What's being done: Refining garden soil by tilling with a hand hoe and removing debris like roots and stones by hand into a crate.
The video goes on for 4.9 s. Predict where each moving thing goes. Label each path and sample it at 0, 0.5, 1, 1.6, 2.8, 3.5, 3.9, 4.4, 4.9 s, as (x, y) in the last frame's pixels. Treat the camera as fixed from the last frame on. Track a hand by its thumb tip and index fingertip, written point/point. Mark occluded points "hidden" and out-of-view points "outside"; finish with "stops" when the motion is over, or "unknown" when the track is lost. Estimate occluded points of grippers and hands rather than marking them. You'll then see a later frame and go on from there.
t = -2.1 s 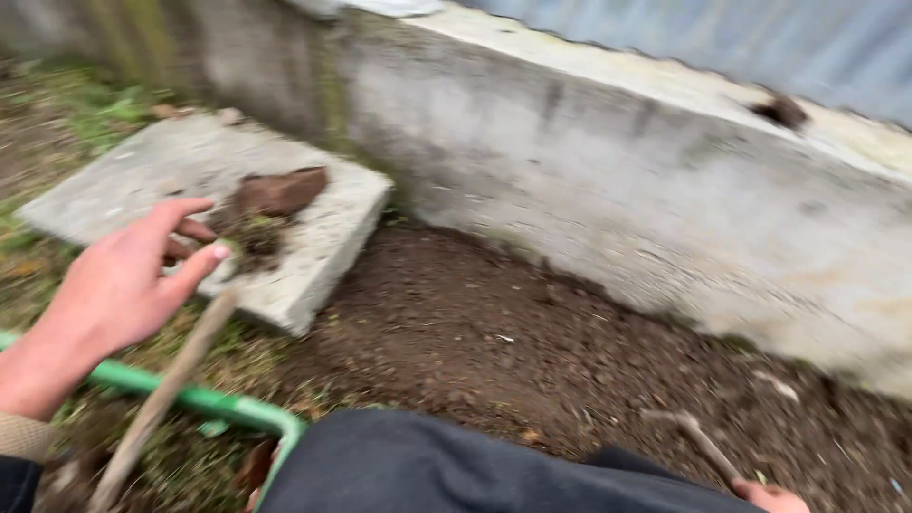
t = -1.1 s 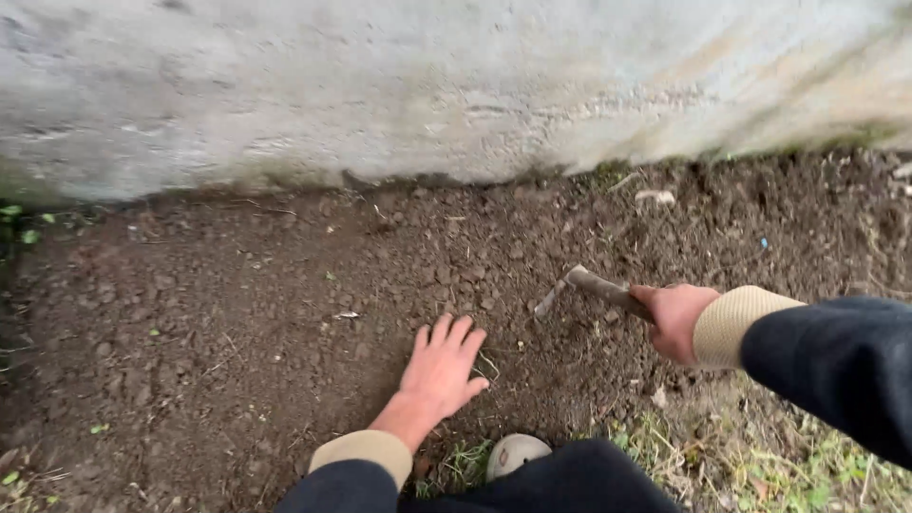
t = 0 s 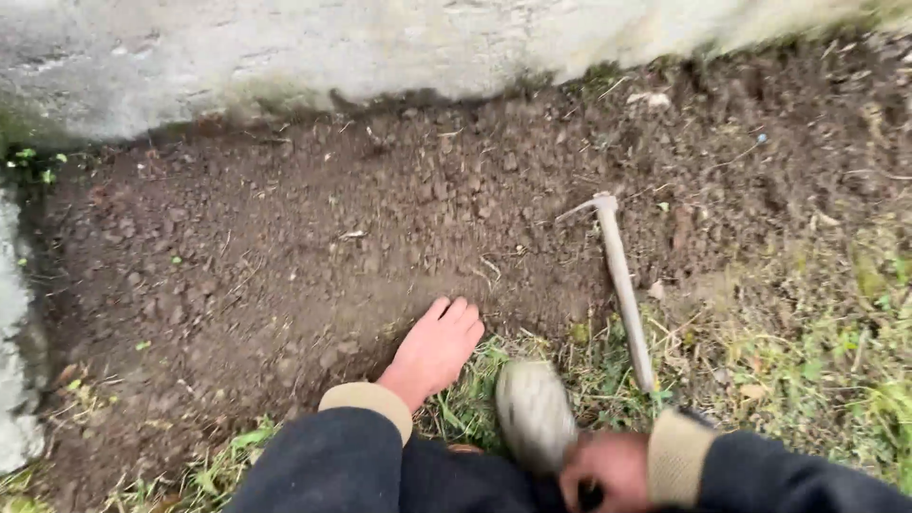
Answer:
hand hoe with wooden handle: (620, 278) (612, 249) (607, 213) (512, 248) (500, 175) (516, 168) (580, 239) (587, 242) (583, 211)
left hand: (454, 354)/(476, 329) (496, 395)/(504, 361) (515, 304)/(530, 292) (450, 265)/(448, 241) (428, 249)/(432, 236) (472, 258)/(469, 237) (482, 254)/(483, 237) (500, 263)/(494, 237) (502, 259)/(498, 242)
right hand: (581, 501)/(570, 497) (596, 329)/(621, 288) (597, 264)/(614, 272) (531, 295)/(542, 327) (518, 223)/(520, 264) (539, 223)/(546, 257) (611, 290)/(611, 333) (610, 283)/(615, 322) (603, 246)/(609, 282)

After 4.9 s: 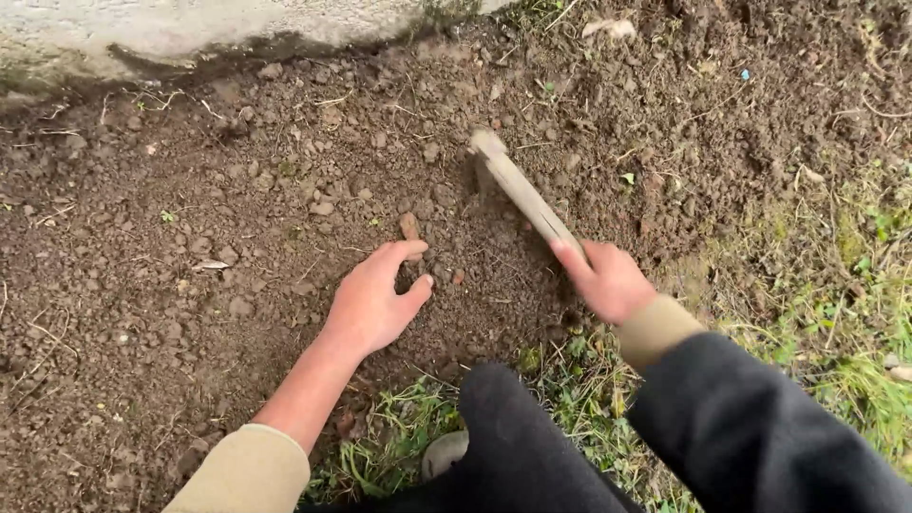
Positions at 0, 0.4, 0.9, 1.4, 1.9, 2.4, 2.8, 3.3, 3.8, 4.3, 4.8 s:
hand hoe with wooden handle: (532, 205) (656, 178) (534, 239) (426, 322) (370, 267) (386, 293) (380, 299) (370, 234) (470, 215) (520, 287) (524, 290)
left hand: (428, 278)/(424, 247) (432, 275)/(437, 255) (319, 269)/(330, 247) (295, 322)/(295, 274) (282, 320)/(294, 290) (278, 314)/(285, 271) (259, 334)/(256, 284) (293, 305)/(310, 297) (370, 303)/(379, 290) (415, 307)/(414, 287) (427, 336)/(432, 316)
right hand: (560, 243)/(569, 284) (671, 246)/(653, 304) (553, 297)/(550, 362) (460, 364)/(477, 435) (396, 312)/(415, 384) (436, 377)/(450, 415) (417, 350)/(429, 420) (416, 292)/(435, 348) (499, 292)/(509, 364) (555, 358)/(563, 412) (562, 358)/(581, 405)

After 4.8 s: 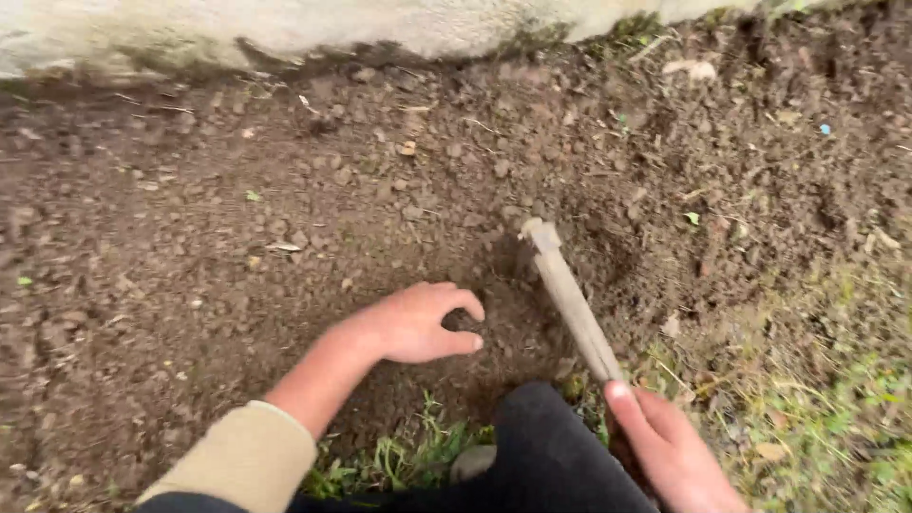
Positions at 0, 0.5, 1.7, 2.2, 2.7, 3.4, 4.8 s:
hand hoe with wooden handle: (576, 311) (588, 268) (629, 210) (716, 207) (733, 286) (678, 329) (665, 266)
left hand: (480, 341)/(483, 323) (488, 288)/(479, 247) (527, 306)/(519, 267) (530, 302)/(517, 266) (535, 304)/(525, 267) (562, 317)/(544, 269) (532, 301)/(517, 263)
right hand: (608, 384)/(623, 436) (619, 318)/(635, 372) (659, 259)/(665, 300) (744, 271)/(738, 327) (763, 341)/(754, 395) (713, 395)/(726, 456) (697, 328)/(684, 390)

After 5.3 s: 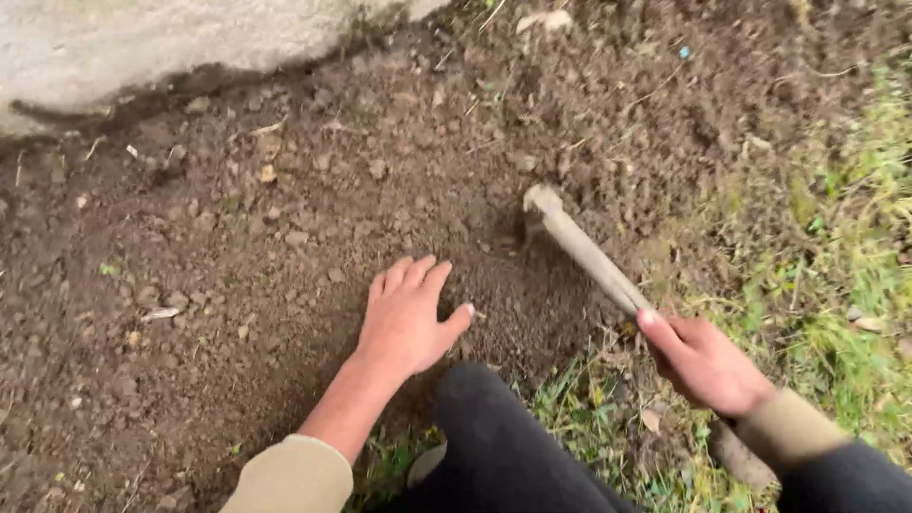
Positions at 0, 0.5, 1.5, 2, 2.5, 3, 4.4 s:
hand hoe with wooden handle: (594, 262) (517, 260) (637, 378) (627, 375) (643, 367) (681, 362) (660, 340)
left hand: (471, 308)/(446, 266) (496, 313)/(474, 269) (523, 243)/(516, 227) (558, 267)/(567, 256) (601, 277)/(617, 270) (538, 227)/(531, 207) (649, 239)/(655, 235)
right hand: (643, 324)/(656, 372) (565, 300)/(586, 342) (672, 413)/(671, 467) (660, 406)/(654, 465) (674, 406)/(654, 473) (710, 389)/(697, 446) (694, 375)/(678, 424)

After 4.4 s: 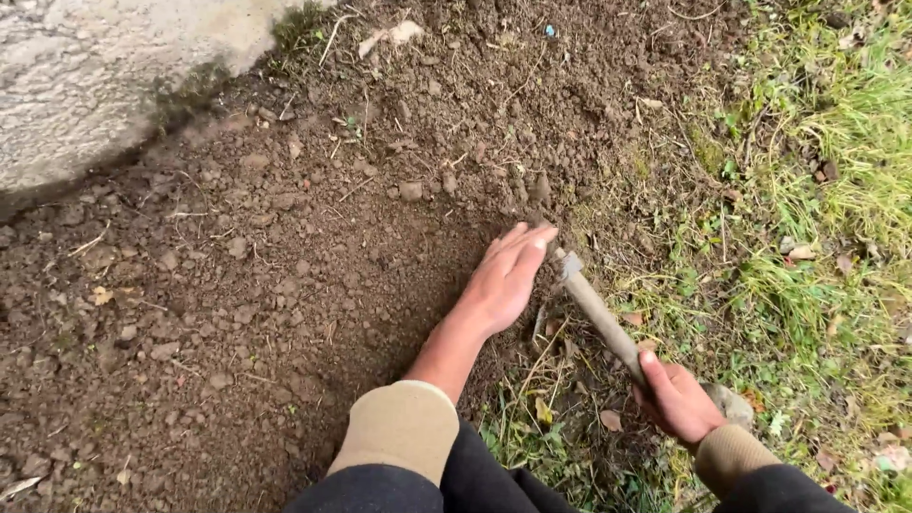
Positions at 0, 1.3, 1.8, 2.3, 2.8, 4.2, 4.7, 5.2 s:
hand hoe with wooden handle: (606, 322) hidden hidden (521, 404) (250, 393) (244, 410) outside outside
left hand: (544, 240)/(558, 228) (355, 349)/(360, 323) (366, 394)/(382, 366) (270, 362)/(312, 322) (169, 407)/(169, 371) (88, 471)/(108, 431) outside/(130, 468) outside/(160, 512)

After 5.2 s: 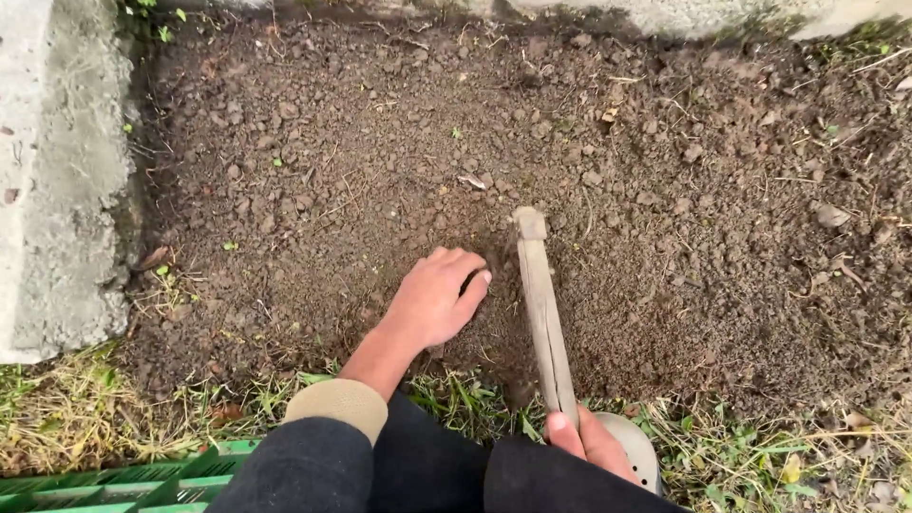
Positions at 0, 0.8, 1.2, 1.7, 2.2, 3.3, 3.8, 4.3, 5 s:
hand hoe with wooden handle: (547, 328) (547, 254) (474, 227) (471, 308) (522, 304) (706, 227) (659, 218) (593, 54) (623, 160)
left hand: (487, 278)/(485, 272) (413, 219)/(424, 217) (389, 211)/(390, 201) (412, 254)/(409, 264) (404, 300)/(387, 289) (588, 242)/(586, 214) (529, 237)/(569, 203) (517, 199)/(452, 150) (499, 229)/(455, 153)
right hand: (510, 412)/(496, 424) (564, 353)/(541, 383) (480, 297)/(471, 340) (481, 374)/(473, 416) (536, 404)/(520, 430) (721, 311)/(700, 378) (685, 289)/(688, 330) (700, 114)/(730, 150) (688, 205)/(722, 223)

